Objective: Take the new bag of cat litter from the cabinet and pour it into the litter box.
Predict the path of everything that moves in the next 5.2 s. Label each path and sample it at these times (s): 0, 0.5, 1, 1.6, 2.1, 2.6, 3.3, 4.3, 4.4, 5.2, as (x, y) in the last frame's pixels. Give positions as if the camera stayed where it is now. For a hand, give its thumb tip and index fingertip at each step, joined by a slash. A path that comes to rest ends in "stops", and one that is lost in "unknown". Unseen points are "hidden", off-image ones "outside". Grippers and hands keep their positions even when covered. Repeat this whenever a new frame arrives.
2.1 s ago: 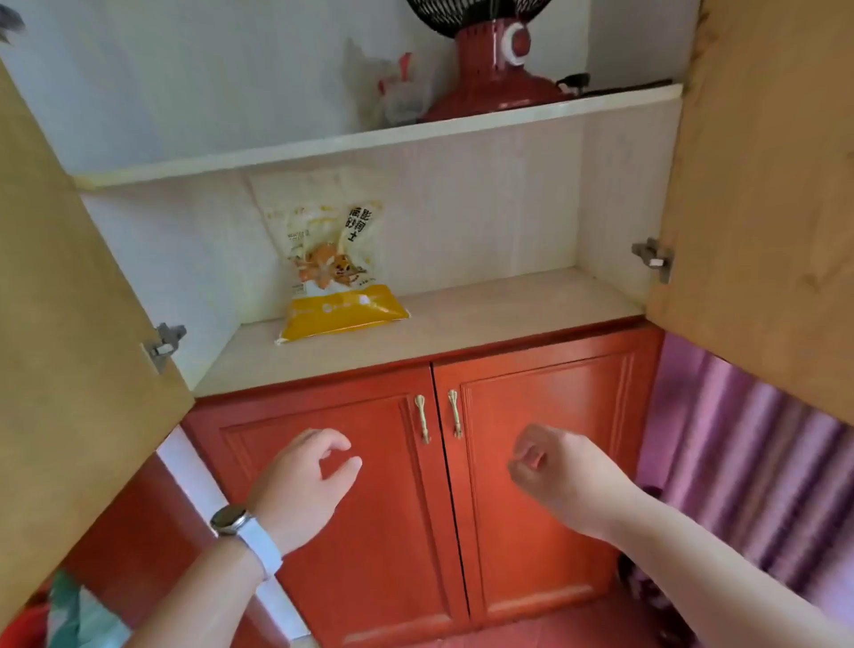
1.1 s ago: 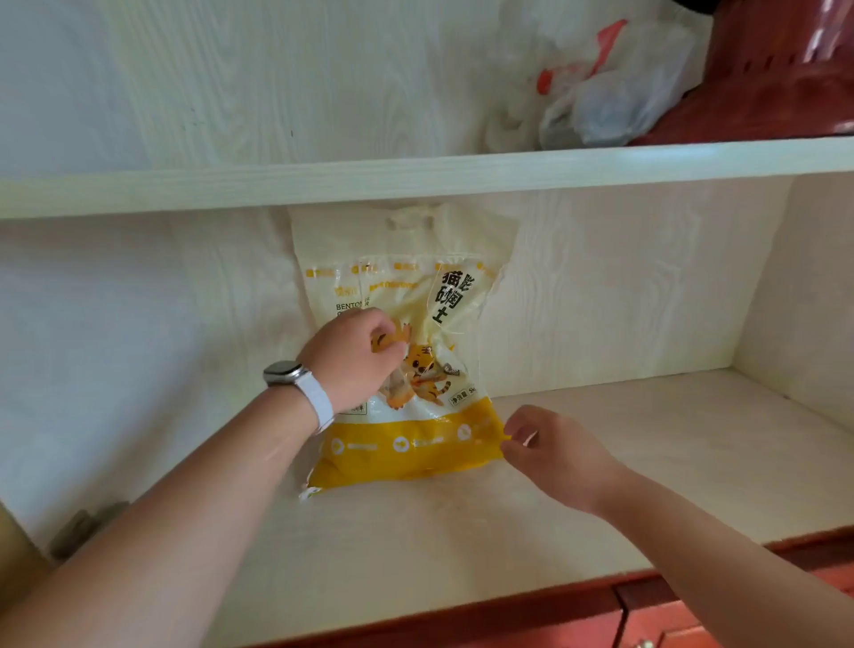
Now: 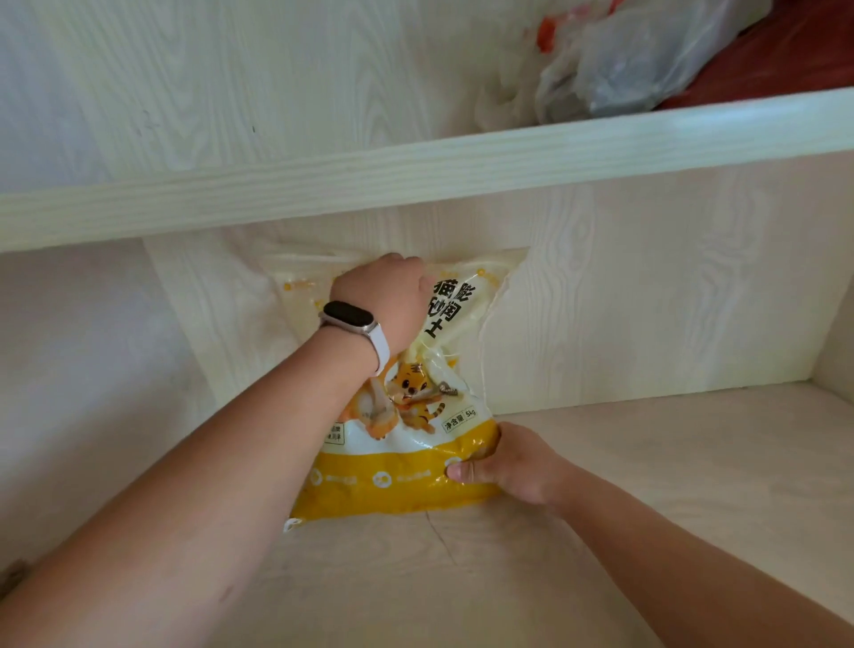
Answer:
yellow and white cat litter bag: (403, 383) (408, 417) (463, 467) outside hidden hidden hidden hidden hidden hidden
left hand: (429, 266)/(410, 291) (448, 289)/(407, 333) (520, 317)/(450, 382) unknown
right hand: (444, 480)/(450, 446) (440, 484)/(457, 465) (462, 546)/(484, 519) outside unknown

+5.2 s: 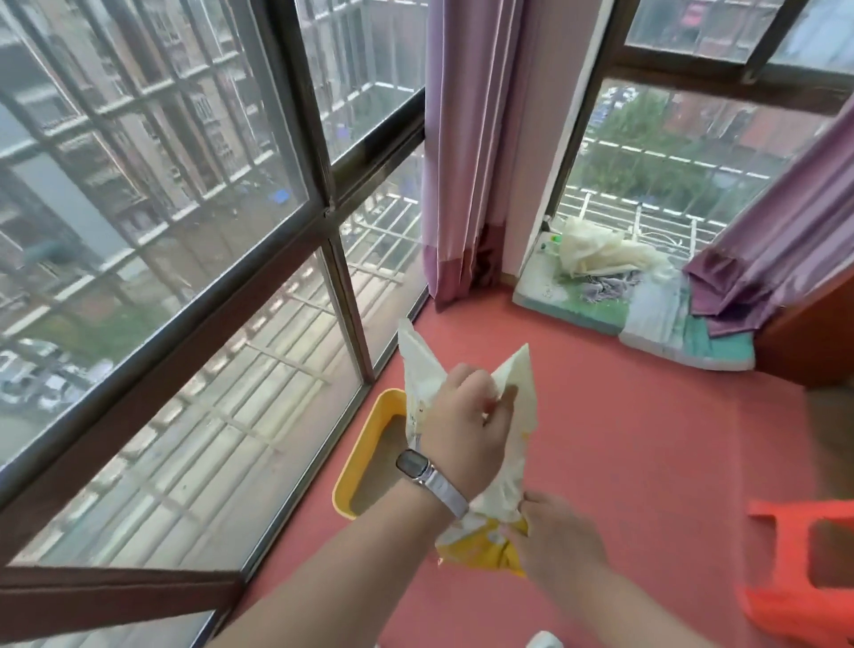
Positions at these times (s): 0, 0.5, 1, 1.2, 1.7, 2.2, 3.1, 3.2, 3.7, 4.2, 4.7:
yellow and white cat litter bag: (500, 484) (519, 454) (483, 476) (473, 479) (454, 477) (453, 478) (447, 473) (446, 474) (455, 471) (460, 467) (461, 462)
left hand: (504, 384)/(482, 408) (504, 396)/(502, 416) (467, 432)/(462, 447) (455, 437)/(452, 452) (433, 434)/(431, 444) (424, 432)/(427, 439) (388, 436)/(392, 441) (384, 439)/(385, 443) stops
right hand: (501, 508)/(493, 490) (523, 484)/(526, 485) (496, 493)/(489, 485) (488, 492)/(486, 486) (485, 480)/(490, 477) (483, 473)/(490, 468) (479, 455)/(487, 455) (478, 454)/(485, 458) (487, 441)/(493, 453) (491, 431)/(493, 447) (492, 425)/(494, 441)

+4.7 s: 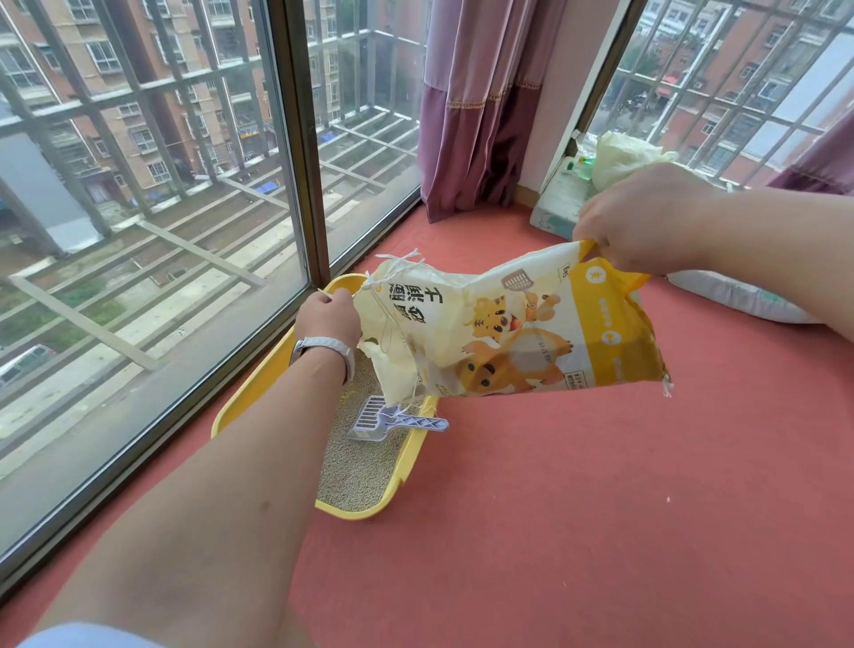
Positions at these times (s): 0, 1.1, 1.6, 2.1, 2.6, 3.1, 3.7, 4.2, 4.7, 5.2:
yellow and white cat litter bag: (500, 331) (489, 321) (487, 322) (474, 313) (460, 302) (463, 287) (456, 279) (469, 283) (489, 324) (502, 364)
left hand: (337, 301)/(342, 310) (343, 283)/(353, 304) (350, 273)/(354, 289) (337, 275)/(349, 299) (319, 280)/(330, 306) (322, 271)/(332, 279) (324, 263)/(327, 269) (335, 261)/(342, 266) (375, 252)/(384, 263) (445, 244)/(437, 271)
right hand: (588, 235)/(606, 251) (582, 221)/(596, 240) (583, 229)/(596, 246) (563, 222)/(576, 231) (535, 192)/(549, 204) (528, 174)/(551, 180) (523, 175)/(539, 181) (565, 180)/(572, 193) (605, 262)/(619, 271) (613, 390)/(645, 392)

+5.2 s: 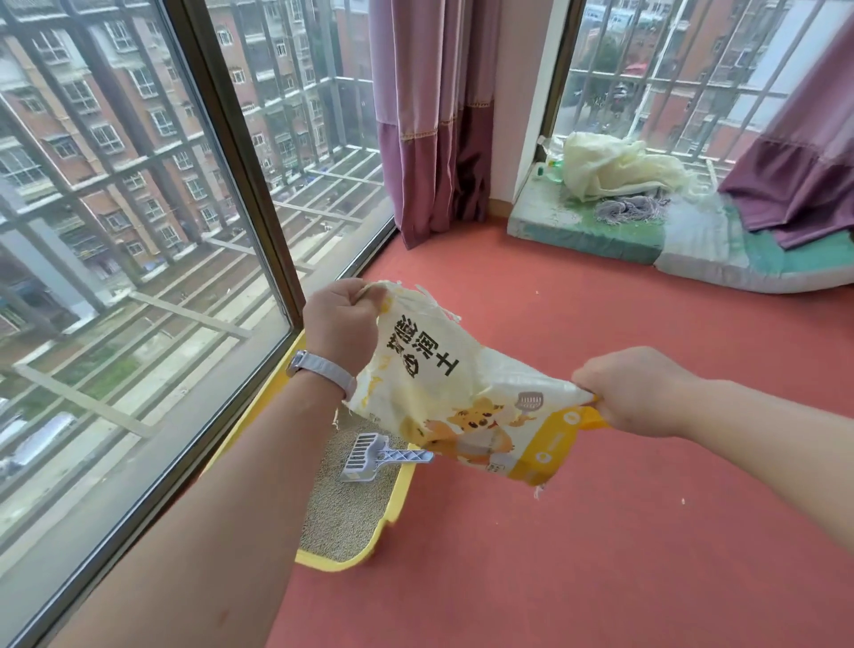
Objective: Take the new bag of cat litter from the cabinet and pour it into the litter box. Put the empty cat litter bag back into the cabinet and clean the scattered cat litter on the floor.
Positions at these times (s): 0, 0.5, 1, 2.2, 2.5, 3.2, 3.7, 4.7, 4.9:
yellow and white cat litter bag: (454, 394) (438, 404) (460, 416) hidden hidden hidden hidden hidden hidden
left hand: (378, 284)/(377, 310) (456, 285)/(439, 309) (481, 303)/(482, 313) outside unknown
right hand: (574, 404)/(603, 403) (513, 453)/(506, 414) (465, 321)/(500, 352) unknown

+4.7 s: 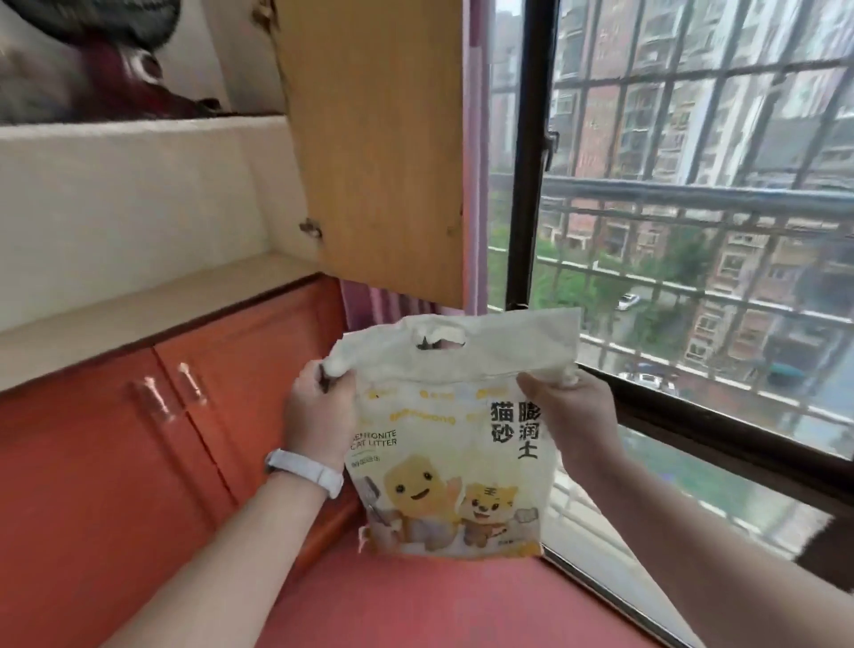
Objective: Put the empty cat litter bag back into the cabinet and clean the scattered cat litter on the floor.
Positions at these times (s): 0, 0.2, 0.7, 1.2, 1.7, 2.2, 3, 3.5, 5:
yellow and white cat litter bag: (451, 438) (353, 414) (165, 342) (6, 235) outside outside outside outside outside
left hand: (348, 366)/(347, 383) (247, 352)/(245, 367) (31, 300)/(32, 306) outside outside outside outside outside outside
right hand: (517, 381)/(524, 387) (410, 346)/(413, 343) (185, 275)/(223, 289) (27, 154)/(45, 161) outside outside outside (4, 261)/outside outside

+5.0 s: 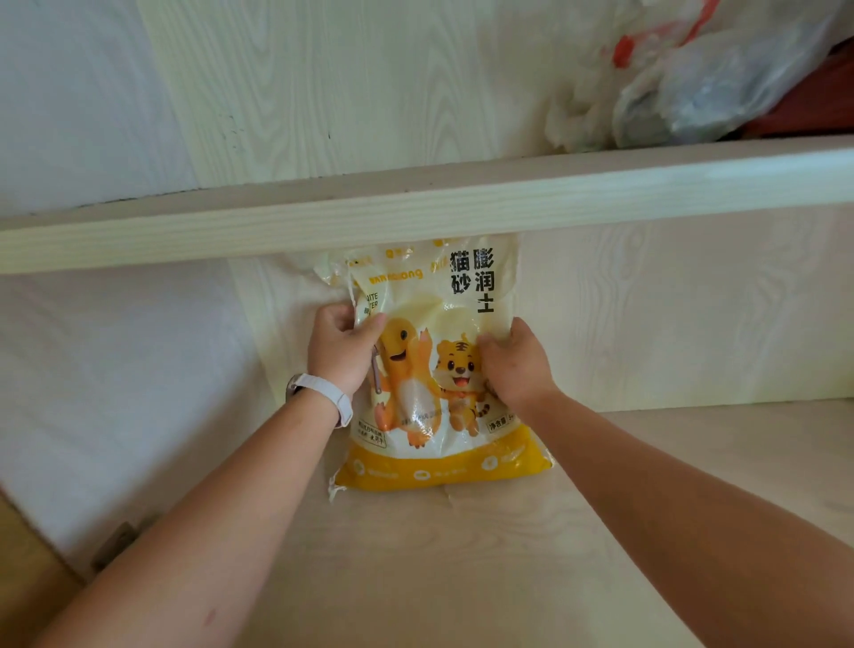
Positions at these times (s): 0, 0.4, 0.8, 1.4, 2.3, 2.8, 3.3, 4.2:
left hand: (385, 310)/(369, 312) (369, 374)/(354, 350) (466, 571)/(457, 520) outside unknown
right hand: (487, 334)/(490, 337) (486, 405)/(489, 370) (549, 551)/(563, 502) outside unknown

